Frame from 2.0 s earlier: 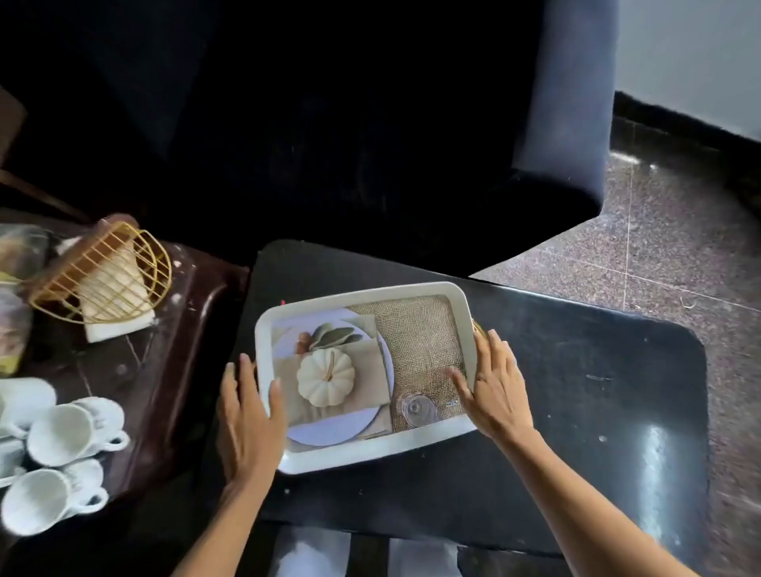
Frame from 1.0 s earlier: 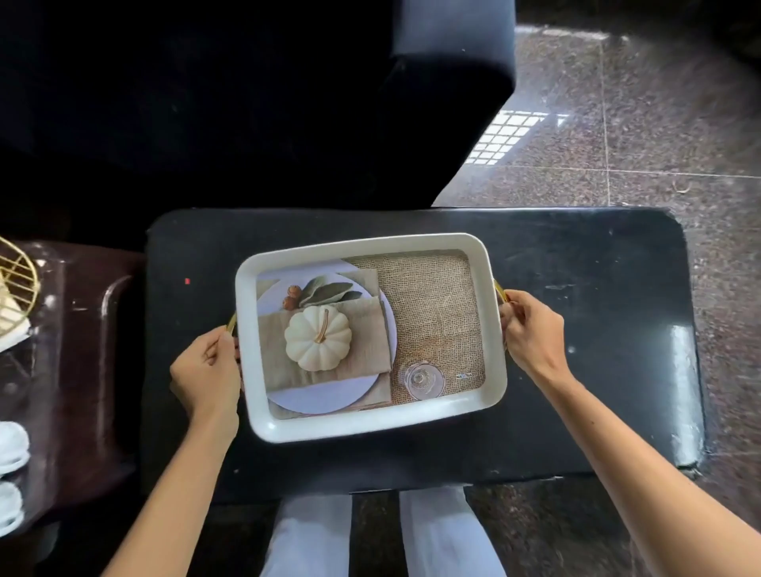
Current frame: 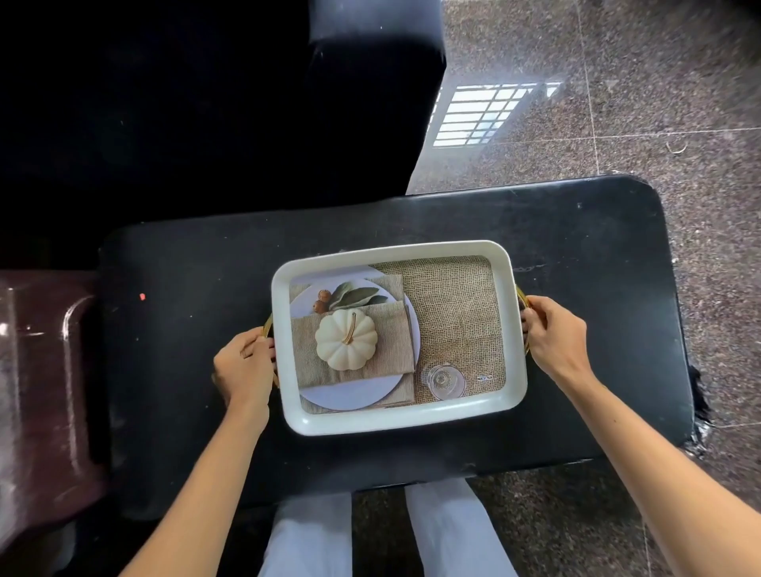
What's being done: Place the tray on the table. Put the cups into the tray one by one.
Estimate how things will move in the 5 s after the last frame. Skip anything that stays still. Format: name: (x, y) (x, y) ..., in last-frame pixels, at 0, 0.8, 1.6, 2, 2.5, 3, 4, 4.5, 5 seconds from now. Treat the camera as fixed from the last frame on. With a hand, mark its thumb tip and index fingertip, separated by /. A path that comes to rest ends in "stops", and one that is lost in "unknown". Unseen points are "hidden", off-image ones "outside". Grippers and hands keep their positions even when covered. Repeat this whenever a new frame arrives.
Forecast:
white printed tray with gold handles: (398, 337) (412, 326) stops
small white cup: outside outside outside outside outside (5, 442) (318, 395) (317, 399) (305, 401)
left hand: (262, 342)/(263, 328) (210, 374)/(217, 357) outside outside outside outside (283, 403)/(288, 390) (282, 404)/(288, 395) (48, 479)/(66, 453)
right hand: (531, 312)/(518, 308) (452, 319)/(451, 295) (40, 457)/(32, 429) outside outside (36, 459)/(16, 459) (346, 405)/(344, 394) (344, 413)/(342, 398) (212, 436)/(202, 404)

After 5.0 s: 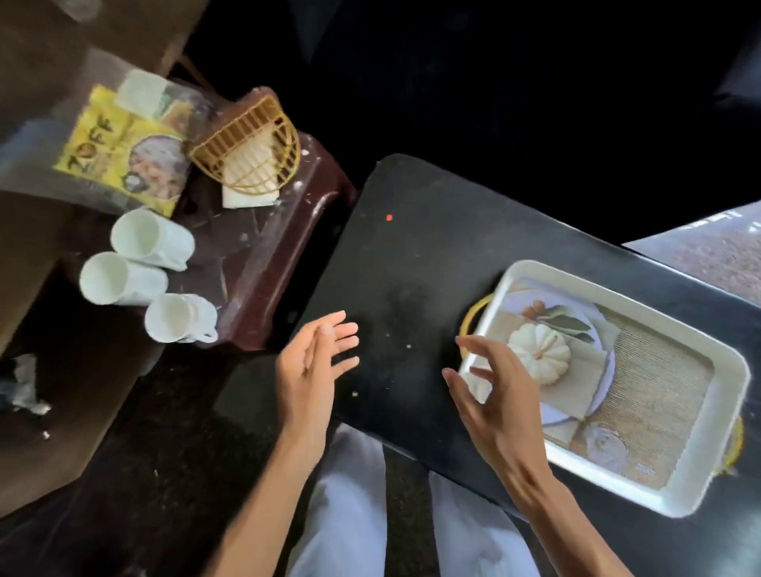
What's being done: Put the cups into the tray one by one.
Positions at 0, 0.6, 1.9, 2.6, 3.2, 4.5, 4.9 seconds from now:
small white cup: (181, 319) (181, 319) (254, 313) (553, 392) (589, 427) (557, 427) (555, 427)
left hand: (320, 325)/(342, 314) (92, 332)/(107, 314) (211, 307)/(224, 297) (519, 371)/(524, 370) (557, 410)/(563, 406) (462, 373)/(476, 368) (330, 341)/(349, 329)
right hand: (448, 371)/(459, 342) (226, 341)/(229, 312) (283, 336)/(281, 325) (577, 425)/(588, 415) (612, 452)/(620, 444) (583, 460)/(591, 429) (500, 395)/(510, 362)

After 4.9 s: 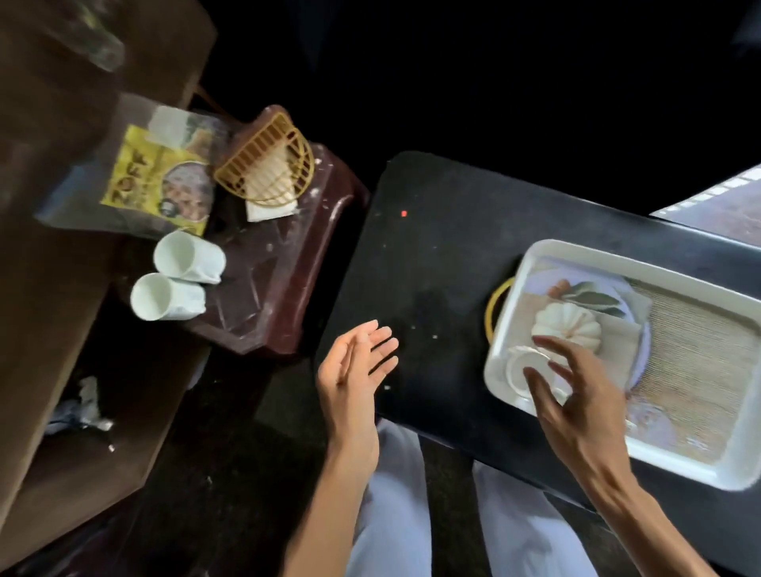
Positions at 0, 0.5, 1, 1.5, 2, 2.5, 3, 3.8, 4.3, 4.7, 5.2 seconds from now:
white mug: (167, 297) (167, 297) (167, 297) (173, 301) (254, 318) (499, 312) (555, 319) (538, 325) stops
left hand: (357, 335)/(374, 322) (137, 325)/(148, 307) (115, 300)/(132, 288) (122, 304)/(141, 294) (211, 319)/(220, 315) (460, 304)/(473, 289) (529, 307)/(538, 309) (519, 316)/(524, 307) (468, 308)/(475, 299) (245, 300)/(260, 283) (119, 274)/(131, 261)
right hand: (529, 373)/(535, 340) (293, 310)/(293, 282) (191, 315)/(196, 293) (190, 312)/(191, 305) (285, 329)/(281, 319) (537, 331)/(539, 320) (592, 338)/(598, 334) (574, 344)/(577, 335) (561, 323)/(578, 298) (376, 304)/(385, 278) (220, 286)/(226, 263)

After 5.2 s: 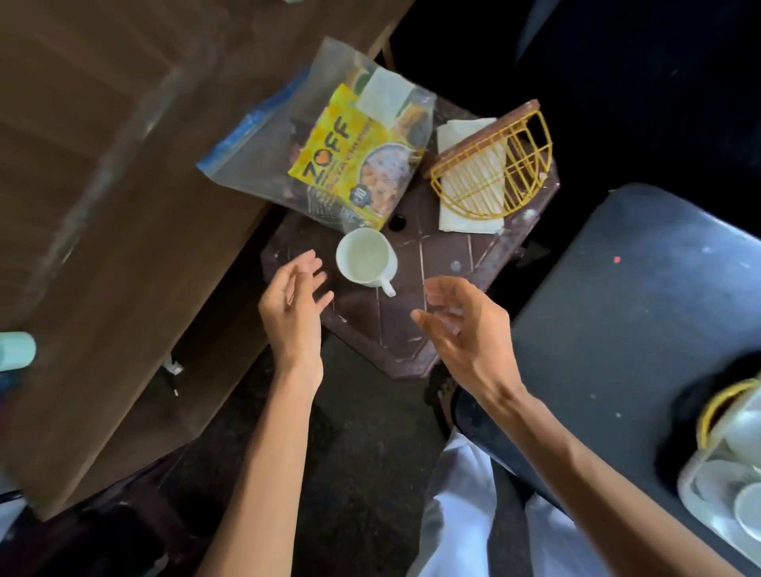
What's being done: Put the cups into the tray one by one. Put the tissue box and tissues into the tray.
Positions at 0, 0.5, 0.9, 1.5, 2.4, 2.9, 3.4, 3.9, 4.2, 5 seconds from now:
white mug: (366, 257) (367, 258) (396, 271) (605, 357) outside outside outside outside stops
left hand: (300, 267)/(314, 254) (320, 249)/(342, 240) (351, 276)/(367, 263) (572, 343)/(586, 330) outside outside outside outside outside (512, 221)/(507, 177)
right hand: (416, 311)/(425, 284) (379, 295)/(389, 281) (425, 295)/(430, 293) (657, 395)/(671, 385) outside outside outside outside outside (588, 268)/(607, 231)

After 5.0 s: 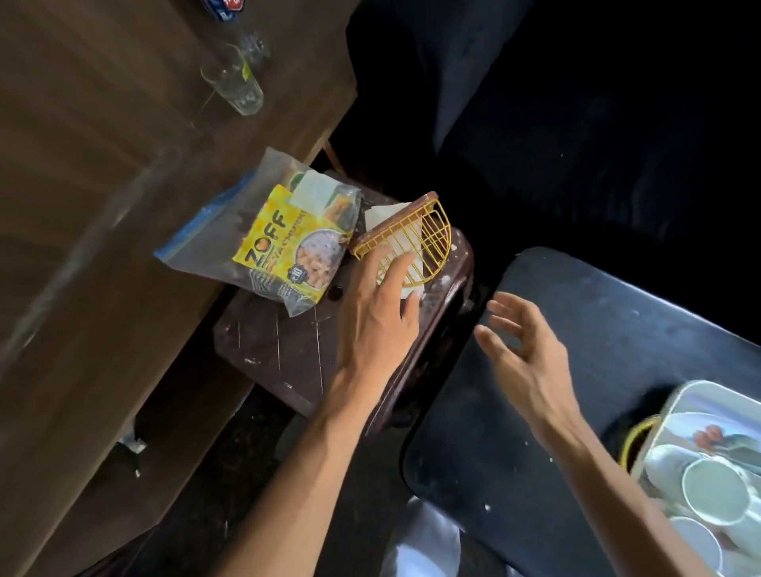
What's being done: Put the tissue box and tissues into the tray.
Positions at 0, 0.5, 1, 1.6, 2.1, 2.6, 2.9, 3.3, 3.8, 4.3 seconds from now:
gold wire tissue holder with wooden base: (407, 238) (417, 239) (429, 285) (674, 489) outside outside outside outside outside outside
left hand: (414, 292)/(407, 256) (430, 282)/(423, 209) (449, 316)/(414, 250) (753, 574)/(681, 461) outside outside outside outside outside (536, 380)/(548, 369)
right hand: (480, 327)/(492, 296) (437, 315)/(456, 277) (460, 320)/(469, 294) (751, 560)/outside outside outside outside outside outside (750, 456)/outside

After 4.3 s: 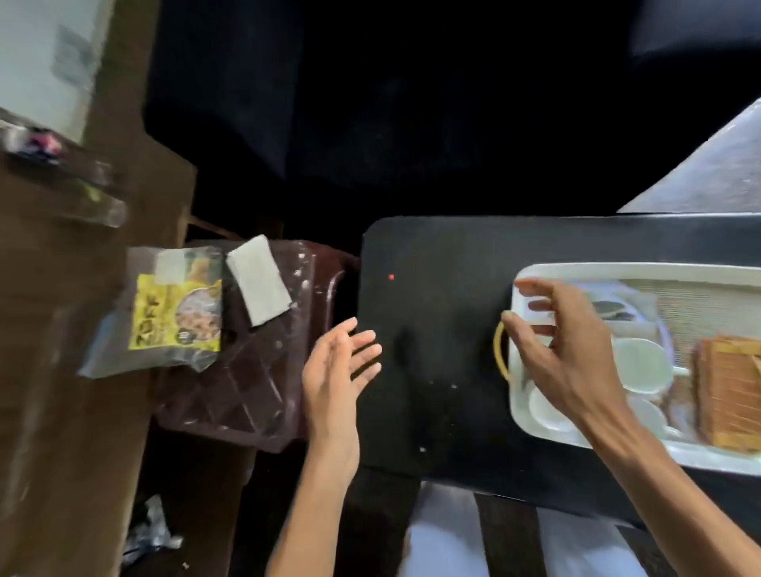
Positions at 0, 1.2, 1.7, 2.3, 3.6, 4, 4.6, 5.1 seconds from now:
white folded paper tissues: (259, 280) (262, 280) (308, 294) (469, 328) outside outside outside hidden
left hand: (340, 335)/(355, 321) (245, 296)/(241, 288) (294, 319)/(299, 310) (440, 296)/(441, 279) outside outside (674, 310)/(688, 289) (373, 377)/(376, 359)
right hand: (507, 316)/(516, 285) (268, 303)/(273, 284) (308, 301)/(314, 291) (486, 342)/(486, 328) outside outside outside (496, 341)/(497, 305)

